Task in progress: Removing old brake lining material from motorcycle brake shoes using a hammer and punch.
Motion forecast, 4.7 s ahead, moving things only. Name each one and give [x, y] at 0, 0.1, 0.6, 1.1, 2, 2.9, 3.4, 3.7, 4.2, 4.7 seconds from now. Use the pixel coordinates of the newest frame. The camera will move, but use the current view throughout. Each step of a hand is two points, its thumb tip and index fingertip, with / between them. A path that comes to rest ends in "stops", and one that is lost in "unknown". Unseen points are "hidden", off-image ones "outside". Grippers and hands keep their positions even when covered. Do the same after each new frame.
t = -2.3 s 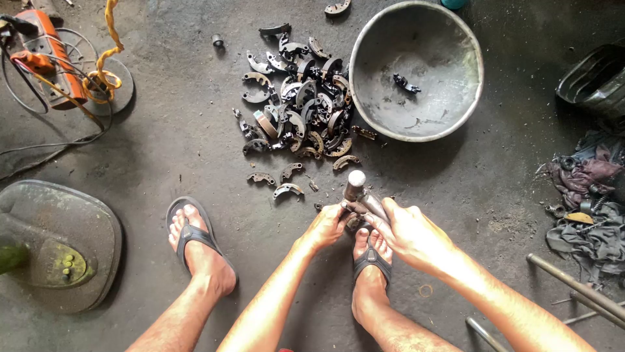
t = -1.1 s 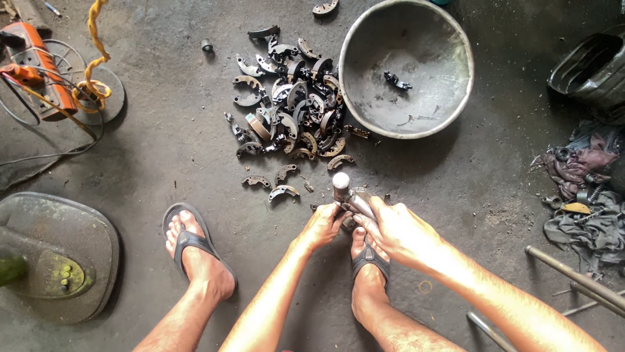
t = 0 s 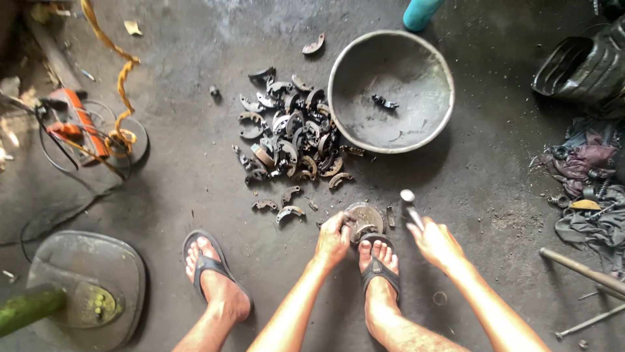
steel hammer with short handle: [413, 213] [423, 217] [421, 216] [421, 220] [420, 216] [414, 213] [416, 214] [419, 217] [420, 217] [434, 221]
small steel punch: [349, 222] [354, 224] [368, 227] [370, 192] [328, 235] [355, 231] [352, 228] [355, 226] [355, 226] [308, 218]
curved brake shoe: [363, 231] [363, 231] [367, 225] [372, 188] [375, 86] stops
curved brake shoe: [320, 226] [320, 226] [320, 226] [324, 227] [332, 230] [356, 231] [361, 231] [361, 230] [360, 229] [314, 213]
left hand: [348, 223]/[351, 218] [356, 227]/[355, 218] [373, 236]/[367, 221] [380, 201]/[366, 193] [332, 242]/[328, 229] [360, 236]/[355, 227] [356, 233]/[350, 225] [358, 232]/[352, 224] [367, 239]/[356, 222] [321, 218]/[310, 214]
right hand: [411, 225]/[422, 226] [422, 227]/[433, 229] [419, 225]/[427, 231] [418, 228]/[427, 233] [416, 225]/[427, 228] [410, 222]/[421, 226] [412, 222]/[425, 229] [413, 224]/[425, 235] [413, 222]/[425, 232] [429, 235]/[447, 227]

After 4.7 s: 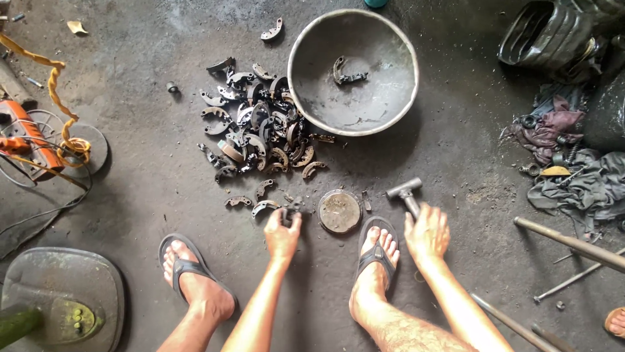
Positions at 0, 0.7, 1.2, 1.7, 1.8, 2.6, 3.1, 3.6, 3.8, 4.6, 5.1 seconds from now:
small steel punch: [285, 215] [285, 217] [286, 219] [316, 238] [314, 244] [304, 226] [308, 212] [292, 216] [301, 211] [322, 207] [325, 197]
round metal anvil block: [339, 211] [339, 211] [337, 210] [339, 215] [342, 222] [334, 220] [333, 196] [333, 211] stops
curved brake shoe: [293, 208] [294, 209] [298, 211] [299, 216] [299, 216] [300, 211] [303, 208] [301, 213] [311, 204] [336, 205] [336, 211]
left hand: [297, 214]/[286, 210] [299, 215]/[287, 212] [297, 217]/[283, 210] [328, 233]/[322, 228] [328, 239]/[326, 234] [311, 223]/[302, 220] [318, 209]/[312, 210] [298, 223]/[290, 210] [309, 212]/[303, 202] [332, 212]/[323, 199] [336, 205]/[327, 184]
right hand: [407, 216]/[424, 206] [342, 217]/[355, 185] [329, 229]/[332, 187] [334, 228]/[336, 188] [335, 232]/[338, 193] [347, 243]/[351, 215] [350, 217]/[354, 185] [408, 224]/[425, 214] [410, 222]/[424, 213] [408, 218]/[424, 212] [402, 207]/[411, 198]

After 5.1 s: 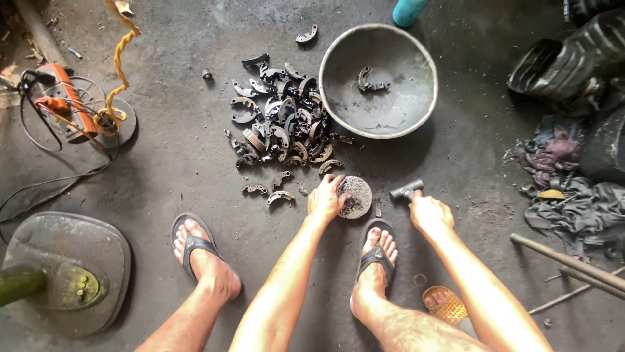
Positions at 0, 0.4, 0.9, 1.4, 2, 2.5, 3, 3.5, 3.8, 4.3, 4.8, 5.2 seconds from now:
steel hammer with short handle: [412, 198] [409, 194] [408, 194] [408, 193] [418, 195] [415, 198] [411, 194] [406, 193] [399, 195] [392, 197] [384, 181] [387, 170]
small steel punch: [340, 188] [341, 201] [344, 219] [345, 217] [339, 182] [372, 197] [371, 198] [368, 199] [368, 199] [368, 199] [364, 195] [364, 195]
curved brake shoe: [348, 202] [349, 217] hidden hidden hidden hidden hidden hidden hidden hidden hidden hidden
left hand: [350, 196]/[343, 175] [355, 216]/[345, 197] [346, 228]/[345, 210] [350, 222]/[345, 212] [343, 187]/[343, 179] [370, 203]/[374, 194] [370, 205]/[371, 195] [367, 206]/[370, 195] stops
right hand: [412, 205]/[421, 197] [408, 202]/[419, 194] [406, 203]/[417, 196] [407, 202]/[418, 195] [415, 202]/[424, 198] [408, 210]/[410, 211] [405, 207]/[406, 207] [401, 210]/[404, 211] [396, 211]/[398, 206] [393, 210]/[399, 207] [385, 199]/[394, 199] [387, 188]/[393, 186]

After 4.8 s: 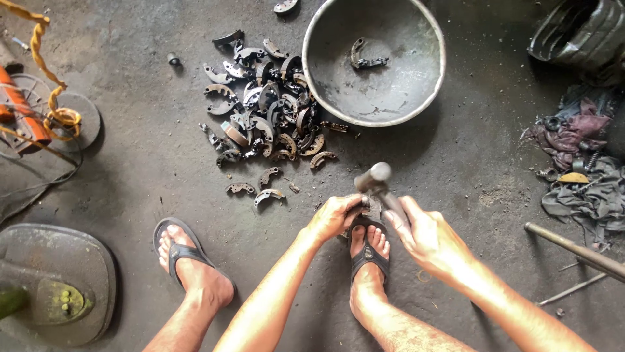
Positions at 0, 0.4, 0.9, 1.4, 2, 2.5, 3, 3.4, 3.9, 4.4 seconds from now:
steel hammer with short handle: [385, 195] [389, 183] [396, 192] [389, 201] [377, 208] [382, 204] [375, 209] [377, 209] [370, 203] [370, 194]
small steel punch: [363, 201] [363, 201] [359, 206] [363, 205] [360, 217] [357, 207] [356, 214] [357, 216] [352, 206] [349, 206]
left hand: [362, 211]/[365, 202] [362, 210]/[365, 200] [359, 214]/[360, 203] [362, 216]/[363, 206] [359, 224]/[366, 215] [356, 216]/[358, 207] [358, 219]/[362, 215] [358, 222]/[362, 213] [354, 214]/[357, 204] [353, 214]/[354, 203]
right hand: [386, 217]/[397, 215] [388, 205]/[395, 200] [400, 213]/[412, 218] [394, 220]/[405, 223] [383, 224]/[397, 225] [388, 221]/[401, 224] [383, 225]/[396, 226] [385, 230]/[401, 230] [378, 213]/[391, 209] [372, 213]/[386, 215]

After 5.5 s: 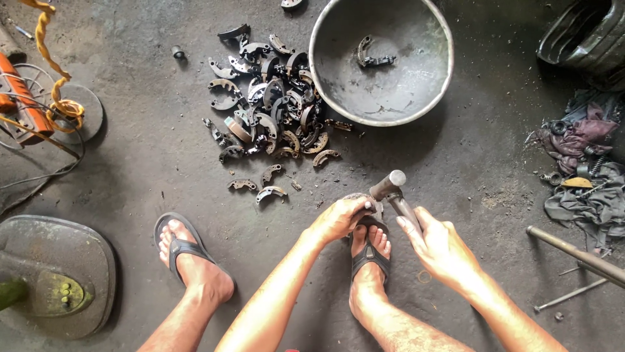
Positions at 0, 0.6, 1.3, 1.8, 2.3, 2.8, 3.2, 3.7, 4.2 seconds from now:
steel hammer with short handle: [398, 202] [394, 206] [390, 202] [387, 214] [384, 225] [380, 234] [382, 238] [389, 227] [402, 208]
small steel punch: [366, 205] [366, 207] [371, 206] [363, 218] [358, 222] [354, 229] [352, 226] [360, 216] [367, 206]
left hand: [367, 214]/[373, 207] [366, 218]/[368, 212] [368, 216]/[372, 209] [365, 221]/[370, 214] [358, 215]/[356, 227] [360, 233]/[368, 215] [360, 228]/[368, 212] [363, 216]/[380, 204] [374, 207]/[381, 200]
right hand: [402, 221]/[411, 221] [400, 225]/[411, 227] [393, 227]/[408, 230] [391, 234]/[405, 231] [393, 248]/[405, 239] [391, 260]/[397, 246] [391, 263]/[398, 247] [398, 249]/[406, 243] [404, 231]/[412, 229]

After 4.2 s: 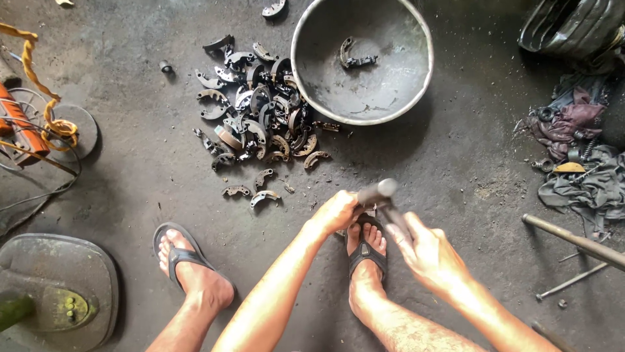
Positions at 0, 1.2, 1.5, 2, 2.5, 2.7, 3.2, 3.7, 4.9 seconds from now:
steel hammer with short handle: [388, 209] [413, 212] stops
small steel punch: [357, 210] [343, 214] [336, 220] [343, 212] [347, 216] [347, 213] [342, 195] [368, 209] [372, 214]
left hand: [364, 210]/[370, 203] [345, 226]/[338, 221] [344, 224]/[337, 225] [349, 219]/[339, 220] [346, 224]/[339, 220] [347, 221]/[340, 219] [343, 203]/[340, 196] [365, 217]/[369, 206] [365, 221]/[372, 209]
right hand: [390, 233]/[399, 229] [413, 224]/[424, 229] stops

